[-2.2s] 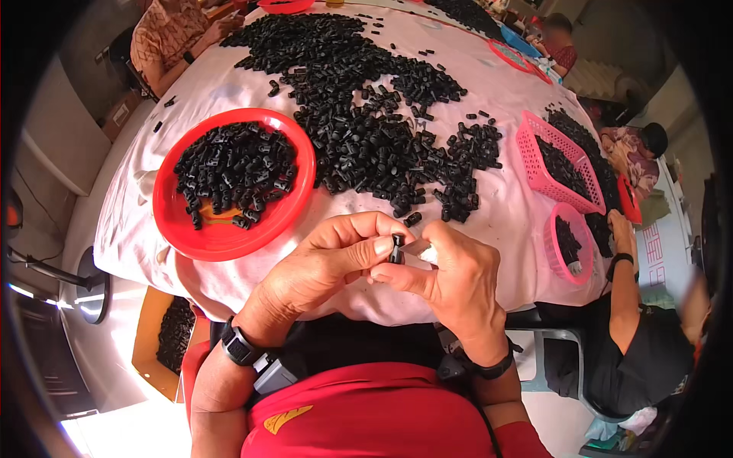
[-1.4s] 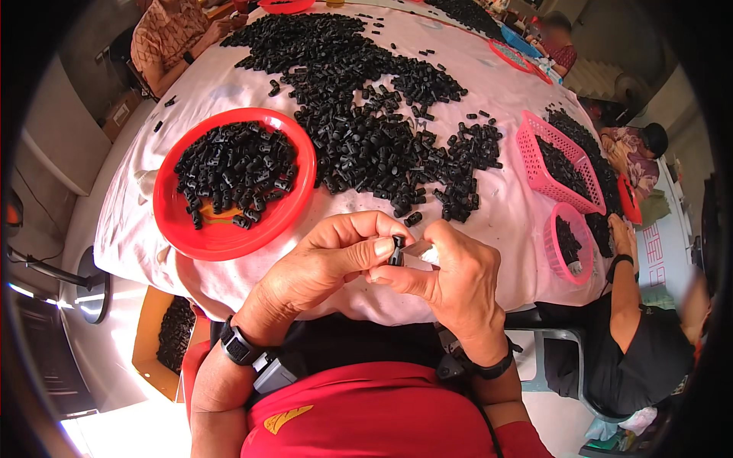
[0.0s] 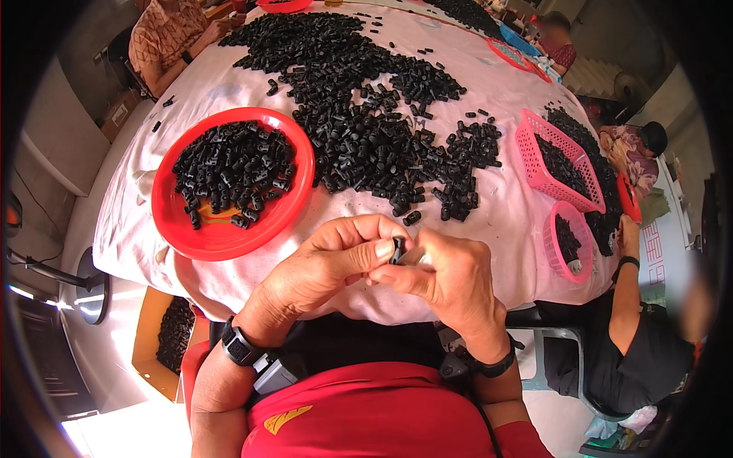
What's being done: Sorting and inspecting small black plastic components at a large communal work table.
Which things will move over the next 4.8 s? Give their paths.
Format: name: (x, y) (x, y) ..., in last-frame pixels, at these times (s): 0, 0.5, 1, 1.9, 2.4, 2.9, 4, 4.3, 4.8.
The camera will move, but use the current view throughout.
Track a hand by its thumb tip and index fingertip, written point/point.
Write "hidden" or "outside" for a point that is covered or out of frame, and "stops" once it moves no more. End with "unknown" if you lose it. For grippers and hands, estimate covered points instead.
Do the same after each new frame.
small black plastic component: (412, 218) (412, 218) (412, 218) (412, 218) (412, 218) (412, 218) (395, 238) (390, 248) (387, 238)
small trimming blade with white wrapped handle: (423, 258) (423, 256) (442, 257) (438, 259) (443, 260) (462, 241) (420, 254) (414, 255) (422, 252)
left hand: (392, 243)/(409, 246) (396, 245)/(413, 250) (384, 242)/(409, 237) (388, 256)/(406, 232) (389, 258)/(411, 229) (217, 142)/(242, 132) (364, 208)/(385, 215) (378, 229)/(396, 227) (377, 232)/(396, 216)
right hand: (372, 277)/(421, 261) (372, 280)/(424, 256) (406, 254)/(408, 226) (404, 260)/(403, 241) (408, 255)/(404, 237) (427, 228)/(426, 222) (388, 248)/(395, 229) (381, 263)/(390, 239) (383, 262)/(392, 217)

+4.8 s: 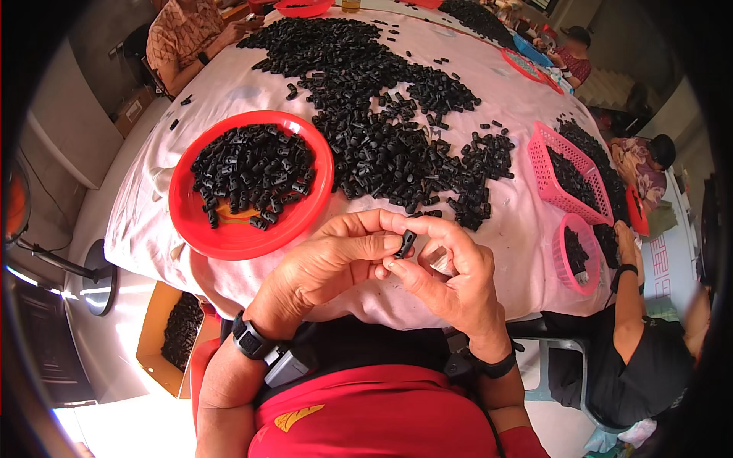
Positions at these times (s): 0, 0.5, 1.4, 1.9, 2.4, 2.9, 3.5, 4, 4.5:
small trimming blade with white wrapped handle: (436, 259) (448, 259) (445, 260) (453, 266) (455, 266) (450, 264) (447, 264) (458, 262) (444, 259)
left hand: (395, 238)/(413, 224) (395, 245)/(416, 235) (397, 243)/(416, 237) (392, 231)/(410, 228) (394, 238)/(414, 239) (398, 245)/(418, 235) (399, 244)/(420, 236) (394, 241)/(412, 237) (401, 242)/(423, 234)
right hand: (399, 267)/(409, 224) (412, 259)/(411, 230) (414, 256)/(418, 226) (416, 260)/(423, 236) (421, 262)/(422, 234) (417, 265)/(421, 231) (413, 265)/(419, 230) (421, 250)/(427, 238) (398, 271)/(430, 252)

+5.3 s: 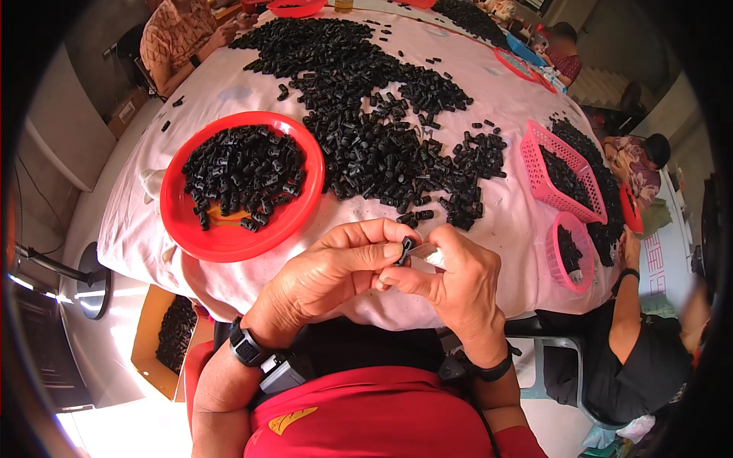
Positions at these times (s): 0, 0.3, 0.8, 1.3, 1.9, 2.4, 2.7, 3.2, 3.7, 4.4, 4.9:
small trimming blade with white wrapped handle: (433, 256) (431, 255) (431, 254) (430, 258) (440, 267) (437, 278) (441, 273) (442, 277) (439, 276) (437, 262) (448, 256)
left hand: (395, 248)/(416, 235) (396, 246)/(416, 236) (396, 244)/(414, 237) (395, 247)/(414, 238) (392, 240)/(411, 235) (385, 223)/(405, 228) (393, 238)/(413, 243) (391, 240)/(411, 230) (393, 241)/(413, 237) (395, 243)/(414, 241) (391, 234)/(413, 234)
right hand: (382, 274)/(431, 251) (383, 273)/(430, 253) (381, 269)/(434, 255) (381, 273)/(428, 256) (390, 271)/(428, 252) (403, 258)/(415, 241) (410, 260)/(416, 233) (407, 268)/(410, 227) (398, 268)/(408, 225) (392, 273)/(423, 257) (404, 264)/(433, 259)

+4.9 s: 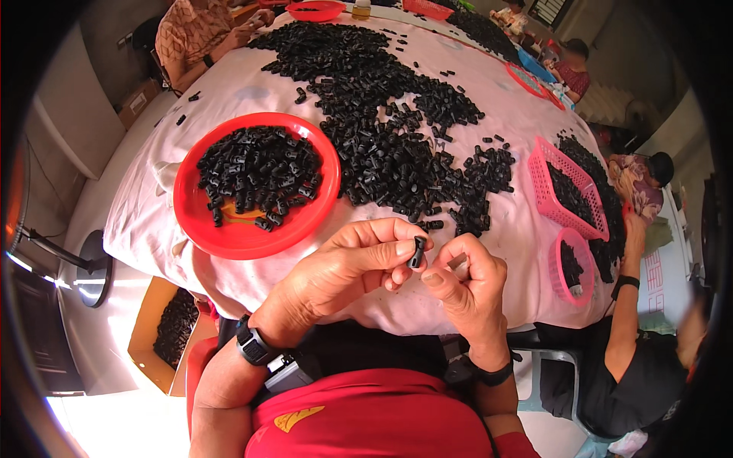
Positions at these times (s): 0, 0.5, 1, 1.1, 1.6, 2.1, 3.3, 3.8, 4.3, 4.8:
small black plastic component: (417, 252) (421, 261) (421, 262) (422, 261) (417, 263) (421, 268) (421, 266) (422, 267) (427, 265) (423, 257)
small trimming blade with white wrapped handle: (457, 264) (448, 271) (446, 268) (446, 268) (461, 269) (468, 274) (472, 273) (469, 273) (474, 273) (455, 277)
left hand: (406, 241)/(426, 242) (412, 251)/(431, 248) (412, 253)/(430, 250) (413, 252)/(431, 250) (408, 249)/(429, 251) (413, 256)/(431, 264) (407, 262)/(431, 254) (414, 263)/(434, 260) (415, 271)/(435, 259) (412, 267)/(431, 244)
right hand: (416, 271)/(443, 267) (400, 283)/(432, 267) (398, 287)/(439, 264) (400, 287)/(439, 265) (414, 278)/(437, 255) (432, 264)/(431, 249) (436, 262)/(432, 245) (432, 264)/(428, 248) (435, 259)/(431, 248) (419, 275)/(438, 263)

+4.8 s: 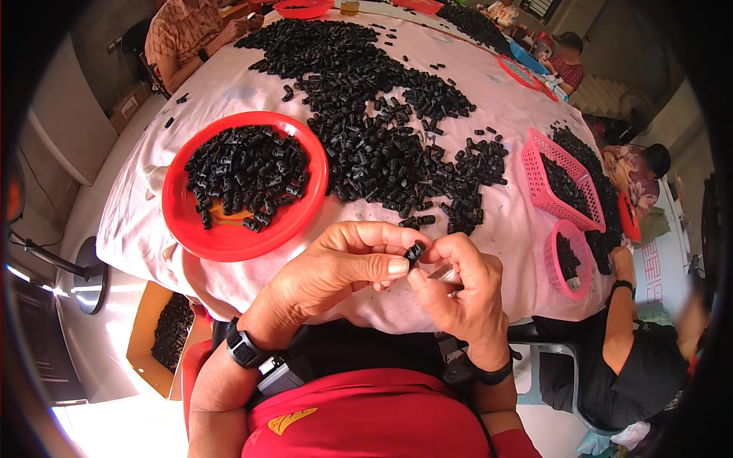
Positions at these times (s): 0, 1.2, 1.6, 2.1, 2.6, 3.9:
small trimming blade with white wrapped handle: (447, 274) (436, 261) (432, 261) (433, 261) (433, 262) (447, 266)
left hand: (401, 264)/(422, 240) (392, 248)/(415, 239) stops
right hand: (410, 273)/(429, 259) (389, 272)/(424, 249) (389, 267)/(422, 250) (389, 266)/(422, 254) (390, 266)/(418, 259) (399, 274)/(430, 260)

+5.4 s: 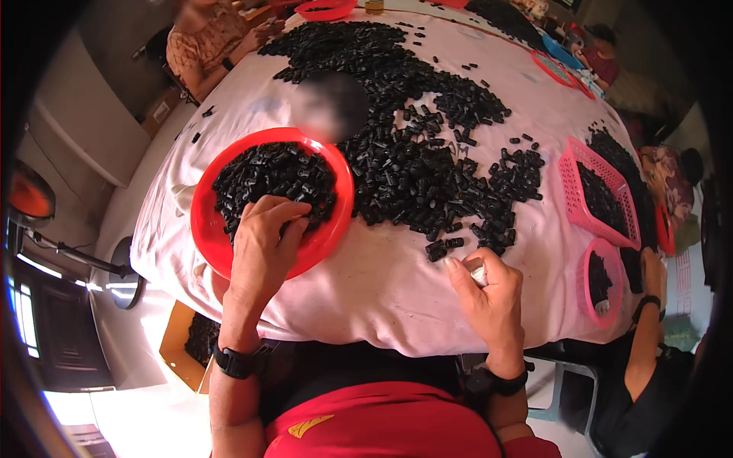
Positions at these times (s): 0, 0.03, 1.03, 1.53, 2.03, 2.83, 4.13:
small black plastic component: hidden hidden (428, 243) (437, 279) (431, 281) stops
small trimming blade with white wrapped handle: (478, 275) (478, 274) (476, 276) (469, 290) (462, 292) stops
left hand: (309, 227)/(312, 212) (313, 223)/(317, 208) (423, 252)/(427, 233) (427, 275)/(444, 270) (421, 275)/(440, 271) (426, 277)/(448, 270) (420, 279)/(443, 272)
right hand: (450, 265)/(463, 270) (451, 265)/(464, 269) (453, 270)/(468, 267) (424, 298)/(456, 280) (419, 299)/(453, 284) (414, 301)/(454, 281) (414, 303)/(453, 290)

